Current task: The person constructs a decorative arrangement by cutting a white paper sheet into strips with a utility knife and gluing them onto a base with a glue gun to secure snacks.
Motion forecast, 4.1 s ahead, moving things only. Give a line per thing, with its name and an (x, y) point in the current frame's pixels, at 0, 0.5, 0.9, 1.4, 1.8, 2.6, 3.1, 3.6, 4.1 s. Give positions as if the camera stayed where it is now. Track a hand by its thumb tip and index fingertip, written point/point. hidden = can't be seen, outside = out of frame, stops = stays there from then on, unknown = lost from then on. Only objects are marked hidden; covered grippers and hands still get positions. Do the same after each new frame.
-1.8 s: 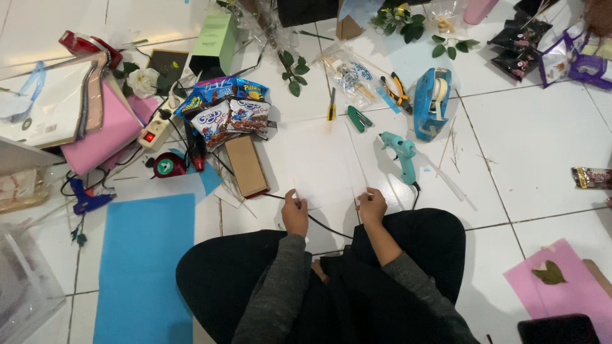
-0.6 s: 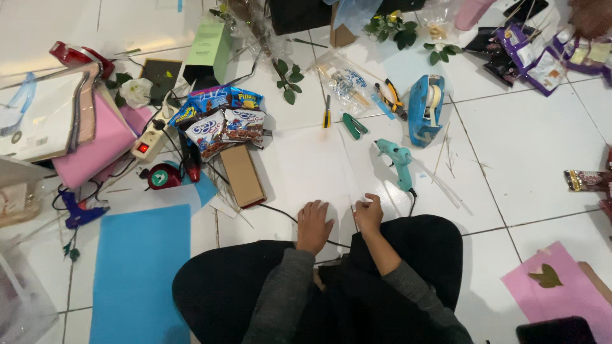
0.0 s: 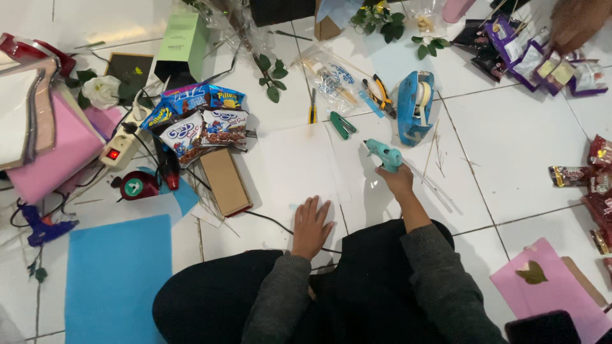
teal hot glue gun: (387, 156) (374, 186) (365, 188) (368, 185) (363, 183) (390, 171) stops
left hand: (334, 222)/(328, 202) (338, 217)/(330, 194) (337, 217)/(330, 193) (337, 217)/(330, 194) (337, 217)/(330, 194) (324, 205)/(320, 191) (321, 200)/(316, 198) (330, 207)/(315, 200) (328, 206)/(314, 202)
right hand: (376, 170)/(387, 165) (375, 196)/(379, 194) (368, 200)/(376, 200) (372, 197)/(381, 198) (364, 194)/(374, 197) (399, 199)/(418, 192) (355, 188)/(353, 177) (354, 193)/(340, 175) (338, 183)/(335, 180)

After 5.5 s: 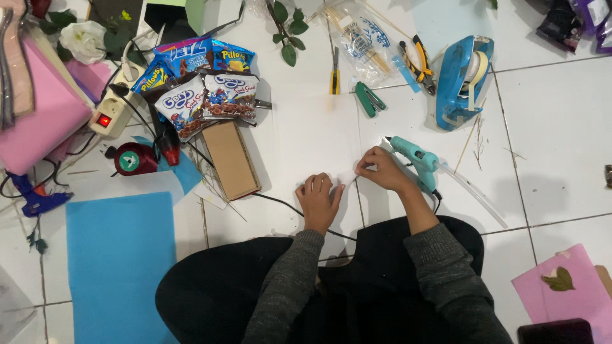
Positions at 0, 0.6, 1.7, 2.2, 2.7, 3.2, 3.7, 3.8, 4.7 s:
teal hot glue gun: (420, 160) (420, 160) (419, 158) (373, 177) (347, 189) (344, 189) (353, 190) (363, 185) (418, 157)
left hand: (342, 185)/(332, 188) (344, 187)/(332, 184) (301, 185)/(310, 168) (316, 194)/(310, 166) (318, 204)/(310, 167) (317, 205)/(309, 167) (318, 205)/(310, 168) (316, 204)/(310, 168) (309, 187)/(310, 165)
right hand: (357, 172)/(358, 169) (357, 172)/(359, 170) (405, 191)/(436, 193) (368, 188)/(373, 185) (351, 203)/(351, 201) (349, 203)/(350, 198) (357, 205)/(359, 202) (367, 202)/(369, 196) (410, 193)/(414, 193)

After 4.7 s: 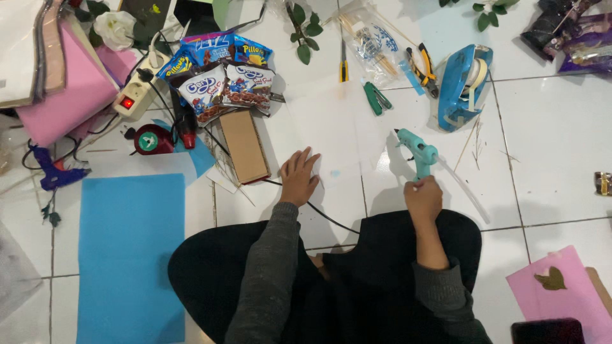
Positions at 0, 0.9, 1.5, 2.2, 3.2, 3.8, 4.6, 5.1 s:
white paper sheet: (330, 138) (334, 138) (334, 137) (334, 136) (335, 138) (334, 139) (369, 107) (373, 102)
left hand: (316, 177)/(318, 156) (320, 174)/(322, 167) (324, 168)/(320, 169) (322, 170)/(319, 170) (344, 197)/(338, 171) (347, 210)/(346, 179) (342, 197)/(329, 168) (380, 198)/(374, 168)
right hand: (412, 186)/(416, 187) (347, 179)/(349, 181) (350, 181)/(352, 179) (349, 182)/(351, 183) (348, 179)/(344, 163) (374, 153)/(375, 160) (401, 139)/(399, 141) (411, 140)/(409, 139)

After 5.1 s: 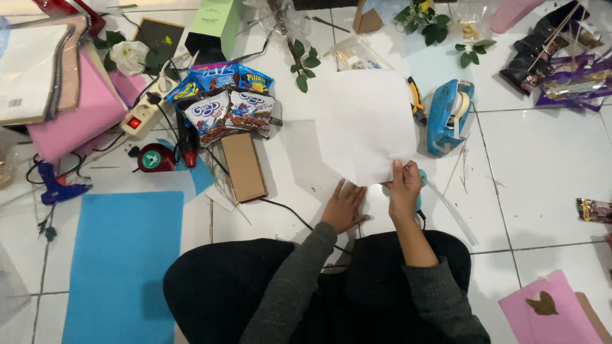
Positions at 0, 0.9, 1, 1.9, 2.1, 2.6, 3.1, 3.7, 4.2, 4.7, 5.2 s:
teal hot glue gun: (421, 179) (421, 179) (421, 179) (421, 179) (421, 179) (421, 179) (411, 175) (396, 168) (335, 160) (337, 158) (334, 175)
white paper sheet: (364, 128) (340, 162) (334, 165) (329, 167) (327, 167) (331, 166) (327, 166) (324, 167) stops
left hand: (371, 219)/(366, 190) (303, 210)/(298, 201) (318, 190)/(292, 185) (314, 199)/(290, 183) (329, 201)/(319, 182) (320, 181)/(315, 149) (330, 203)/(321, 176) (333, 204)/(309, 178) stops
right hand: (400, 164)/(398, 162) (375, 179)/(375, 181) (369, 184)/(370, 186) (364, 191)/(371, 199) (360, 185)/(376, 177) (344, 198)/(356, 176) (386, 200)/(398, 209) (383, 177)/(391, 174) (336, 172)/(339, 171) (337, 167)/(345, 169) (331, 186)/(341, 184)

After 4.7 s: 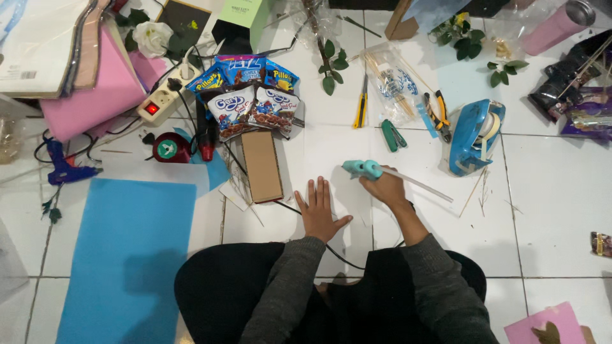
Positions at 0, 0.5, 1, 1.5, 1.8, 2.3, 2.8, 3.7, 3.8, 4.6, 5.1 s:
teal hot glue gun: (364, 169) (361, 187) (394, 181) (371, 200) (398, 189) (388, 199) (393, 176) (396, 162) (388, 167) (435, 178) (444, 180)
left hand: (353, 217)/(326, 183) (354, 217)/(327, 183) (353, 217)/(327, 183) (354, 218)/(327, 182) (353, 218)/(327, 183) (353, 217)/(327, 182) (353, 216)/(326, 182) (353, 218)/(327, 183) (353, 217)/(327, 182) (350, 217)/(326, 180) (328, 200)/(315, 175)
right hand: (361, 177)/(367, 179) (353, 196)/(362, 194) (390, 195)/(393, 196) (355, 205)/(364, 203) (380, 187)/(394, 195) (369, 203)/(386, 208) (378, 177)/(385, 198) (381, 165)/(397, 179) (374, 169)/(389, 182) (419, 185)/(435, 184) (405, 209)/(416, 204)

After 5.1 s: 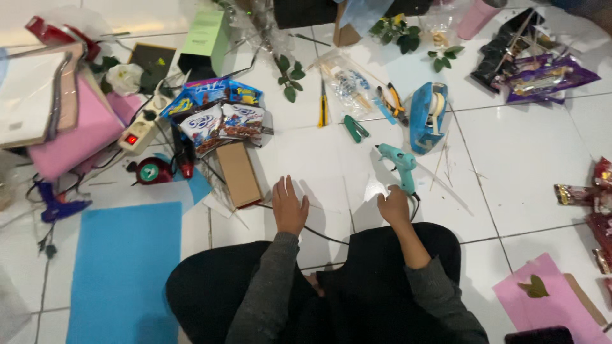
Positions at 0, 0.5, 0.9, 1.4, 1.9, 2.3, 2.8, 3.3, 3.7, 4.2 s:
white paper sheet: (319, 174) (323, 169) (318, 169) (315, 165) (320, 168) (320, 169) (316, 166) (312, 142) (307, 147) (309, 155)
yellow utility knife: (323, 106) (323, 106) (323, 106) (324, 99) (382, 103) (378, 114) stops
left hand: (305, 197)/(288, 176) (314, 206)/(295, 197) (299, 208)/(290, 198) (299, 204)/(296, 208) (299, 199)/(297, 202) (297, 197)/(295, 189) (294, 193)/(293, 181) (288, 171)/(287, 155) (265, 175)/(232, 166) (259, 175)/(226, 176)
right hand: (378, 194)/(388, 188) (360, 190)/(363, 189) (357, 181)/(364, 184) (317, 114)/(330, 119) (377, 122)/(383, 122) (362, 172)/(365, 174) (352, 180)/(354, 178) (353, 152)/(352, 149) (344, 140)/(345, 134) (259, 172)/(263, 161)

